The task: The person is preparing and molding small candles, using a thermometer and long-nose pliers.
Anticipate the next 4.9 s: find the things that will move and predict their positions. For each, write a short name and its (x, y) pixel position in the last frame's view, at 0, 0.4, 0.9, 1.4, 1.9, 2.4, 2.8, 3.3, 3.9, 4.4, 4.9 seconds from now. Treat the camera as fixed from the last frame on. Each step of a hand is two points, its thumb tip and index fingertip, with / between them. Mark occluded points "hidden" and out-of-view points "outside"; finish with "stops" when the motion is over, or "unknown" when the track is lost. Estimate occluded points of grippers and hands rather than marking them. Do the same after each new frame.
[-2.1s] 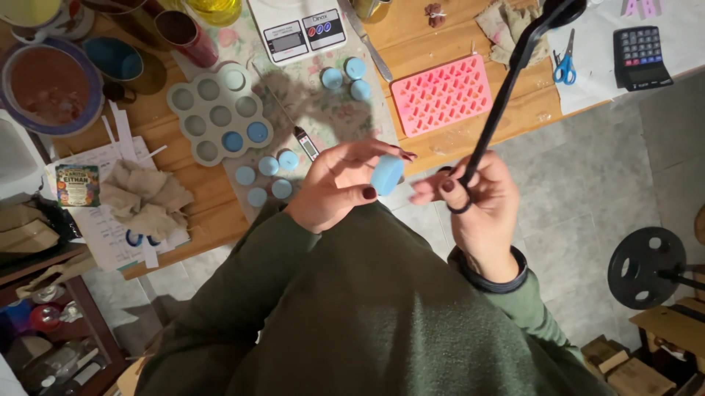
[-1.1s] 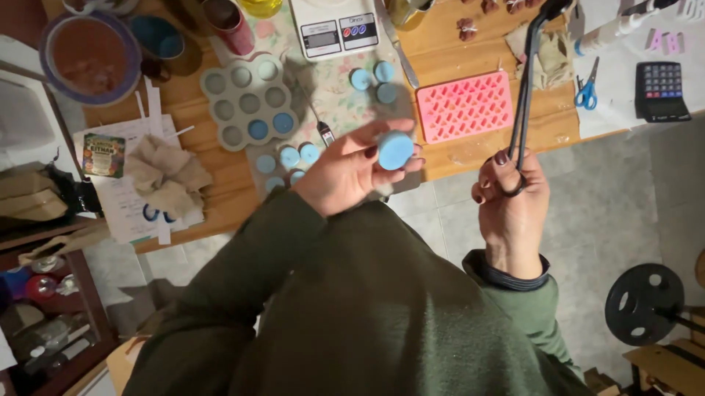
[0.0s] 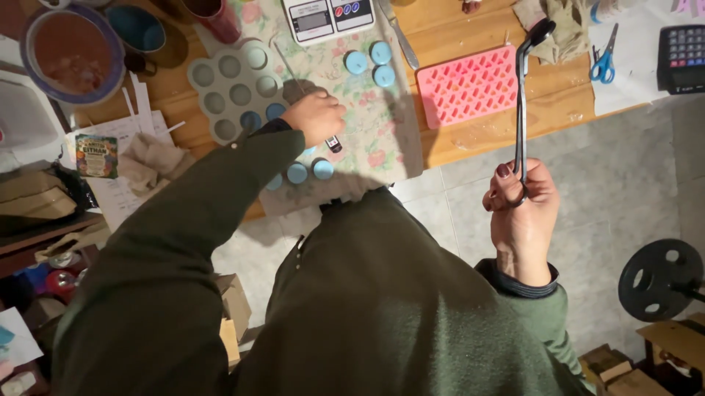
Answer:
black wick trimmer: (521, 116) (513, 111) (507, 115) (484, 119) (448, 79) (450, 90) (431, 82) (453, 92) (461, 111) (480, 105) (426, 61)
digital probe thermometer: (332, 139) (326, 106) (312, 97) (308, 88) (303, 79) stops
small blue candle: (356, 62) (356, 62) (356, 62) (353, 70) (431, 119) (421, 115) (421, 130) (400, 112) (335, 136) stops
small blue candle: (383, 76) (383, 76) (383, 76) (383, 76) (383, 76) (383, 76) (383, 76) (383, 76) (383, 76) (387, 69) (400, 110)
left hand: (330, 128)/(328, 129) (320, 94)/(317, 96) (322, 76)/(326, 72) (357, 88)/(354, 66) (423, 139)/(436, 106) (420, 132)/(421, 101) (415, 147)/(422, 117) (380, 109)/(398, 113) (338, 146)/(339, 131) (396, 83)/(377, 61) (403, 123)/(400, 94)
right hand: (505, 169)/(510, 176) (498, 167)/(504, 170) (494, 168)/(500, 171) (477, 170)/(483, 172) (445, 124)/(451, 128) (447, 135)/(454, 134) (435, 123)/(443, 123) (447, 128)/(450, 135) (455, 149)/(459, 154) (473, 149)/(475, 153) (424, 106)/(446, 102)

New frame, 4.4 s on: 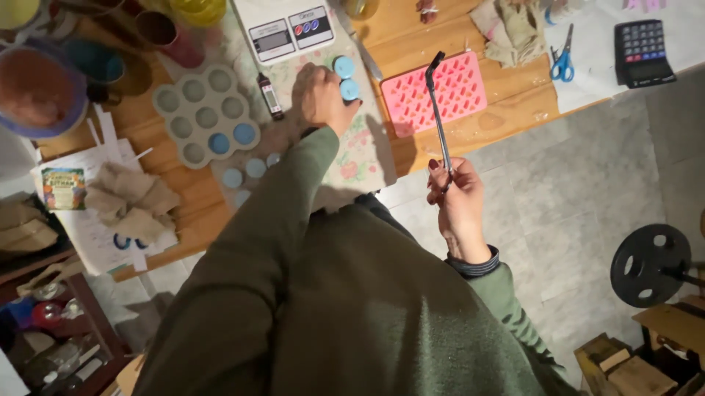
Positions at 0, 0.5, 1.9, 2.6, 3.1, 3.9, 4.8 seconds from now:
black wick trimmer: (438, 121) (383, 82) (403, 92) (452, 98) (384, 62) (326, 65) (336, 63)
small blue candle: (349, 89) (360, 132) (334, 174) (327, 185) stops
small blue candle: (344, 67) (344, 67) (344, 67) (345, 72) (355, 113) (322, 116) (319, 114)
left hand: (359, 102)/(339, 82) (364, 144)/(358, 117) (343, 182)/(333, 166) (351, 91)/(342, 61) (360, 127)/(355, 98) (334, 126)/(334, 97) (336, 127)/(330, 100)
right hand: (436, 164)/(439, 167) (385, 125)/(406, 119) (406, 134)/(414, 137) (448, 141)/(453, 144) (395, 107)/(408, 103) (349, 100)/(357, 90) (354, 99)/(364, 93)

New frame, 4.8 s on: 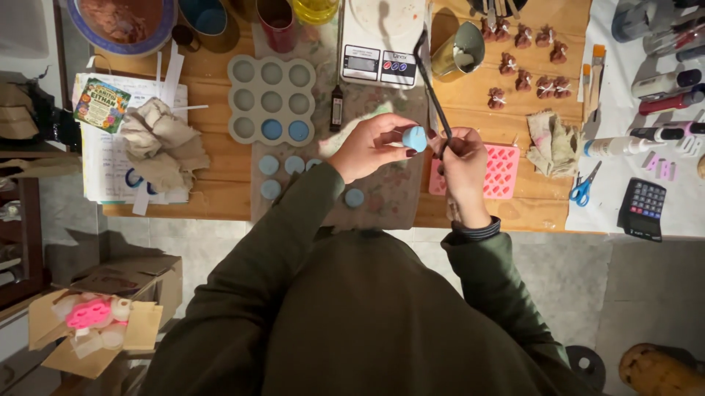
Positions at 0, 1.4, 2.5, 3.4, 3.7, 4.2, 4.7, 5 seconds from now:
black wick trimmer: (435, 101) (452, 186) (445, 193) (436, 189) (437, 189) (437, 192) (437, 188) (443, 163)
small blue candle: (414, 139) (396, 127) (388, 142) (386, 136) (386, 138) (388, 143) (390, 143) (380, 135)
left hand: (410, 154)/(415, 128) (391, 148)/(400, 105) (391, 161)/(395, 130) (394, 157)/(391, 123) (393, 156)/(393, 123) (392, 160)/(394, 129) (393, 160)/(396, 130) (383, 156)/(388, 123)
right hand: (435, 137)/(444, 136) (470, 230)/(460, 213) (467, 237)/(460, 220) (452, 231)/(451, 227) (451, 231)/(451, 228) (452, 234)/(451, 228) (453, 231)/(452, 228) (468, 200)/(446, 206)

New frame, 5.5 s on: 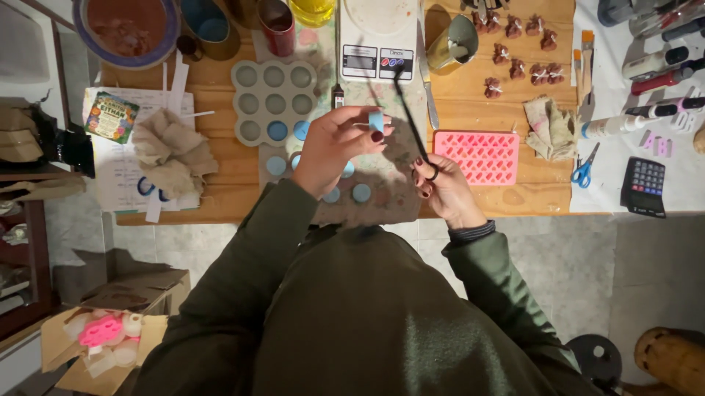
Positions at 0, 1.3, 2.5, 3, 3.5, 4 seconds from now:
black wick trimmer: (412, 126) (411, 88) (417, 140) (430, 137) (440, 164) (455, 168)
small blue candle: (348, 169) (348, 169) (348, 169) (354, 164) (382, 137) (405, 105)
small blue candle: (376, 123) (375, 128) (375, 144) stops
left hand: (375, 138)/(379, 110) (376, 142)/(374, 130) (354, 163)/(340, 140) (355, 177)/(354, 157) (383, 151)/(382, 127) (403, 112)/(407, 101)
right hand: (421, 160)/(416, 167) (408, 134)/(405, 131) (422, 169)/(412, 171) (439, 168)/(423, 168) (455, 197)/(439, 196) (486, 210)/(450, 193)

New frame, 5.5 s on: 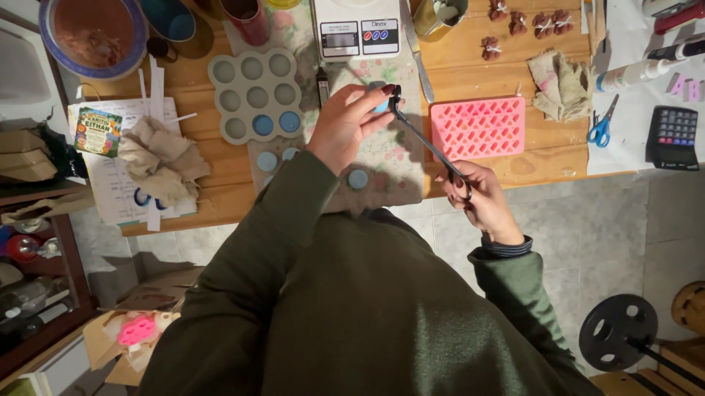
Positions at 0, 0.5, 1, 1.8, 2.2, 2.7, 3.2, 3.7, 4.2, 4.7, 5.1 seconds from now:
black wick trimmer: (427, 144) (426, 147) (424, 146) (410, 107) (385, 72) (385, 64) (391, 65) (428, 79) (420, 95) (409, 114) (421, 117)
small blue candle: (378, 98) (377, 96) (377, 97) (361, 93) (369, 111) (370, 118) (359, 118) (341, 138) (340, 137) (338, 134) (336, 132)
left hand: (378, 93)/(379, 91) (380, 91)/(379, 89) (377, 93)/(381, 91) (354, 90)/(363, 85) (362, 103)/(371, 112) (365, 107)/(373, 115) (349, 108)/(359, 116) (348, 147)/(343, 127) (342, 150)/(341, 123) (378, 82)/(372, 56) (383, 79)/(383, 78)
right hand: (454, 184)/(441, 177) (446, 186)/(439, 184) (444, 183)/(439, 184) (431, 138)/(416, 146) (389, 115)/(387, 107) (384, 111)/(384, 107) (394, 112)/(393, 102) (426, 122)/(421, 117) (428, 138)/(427, 137) (413, 150)/(437, 129) (424, 156)/(454, 126)

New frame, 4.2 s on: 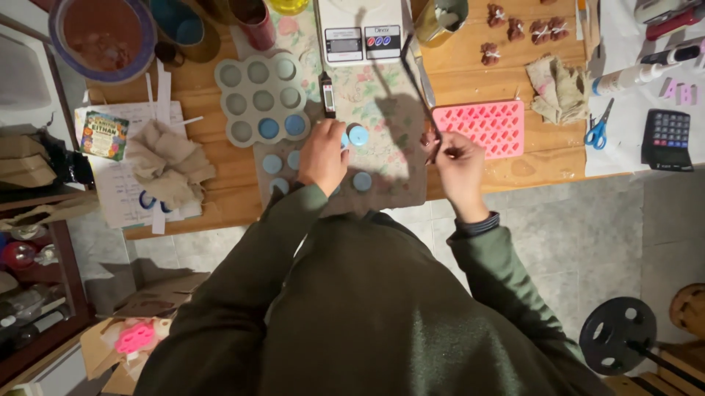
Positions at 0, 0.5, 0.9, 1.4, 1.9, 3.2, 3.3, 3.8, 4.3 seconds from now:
black wick trimmer: (421, 99) (410, 117) (421, 120) (447, 129) (446, 139) (442, 144) (437, 143) (429, 139) (427, 140)
small blue candle: hidden hidden hidden hidden (322, 157) (389, 83) stops
left hand: (344, 153)/(344, 127) (380, 87)/(374, 61) (384, 84)/(384, 83) (380, 78)/(383, 59) (314, 151)/(317, 149) (385, 83)/(392, 71) (385, 80)/(391, 63) (384, 87)/(388, 66) (384, 88)/(389, 69)
right hand: (429, 141)/(428, 139) (415, 152)/(437, 132) (425, 158)/(454, 128) (448, 172)/(477, 141) (441, 174)/(465, 155) (458, 181)/(445, 168) (455, 180)/(442, 169) (448, 172)/(437, 166) (449, 173)/(435, 164)

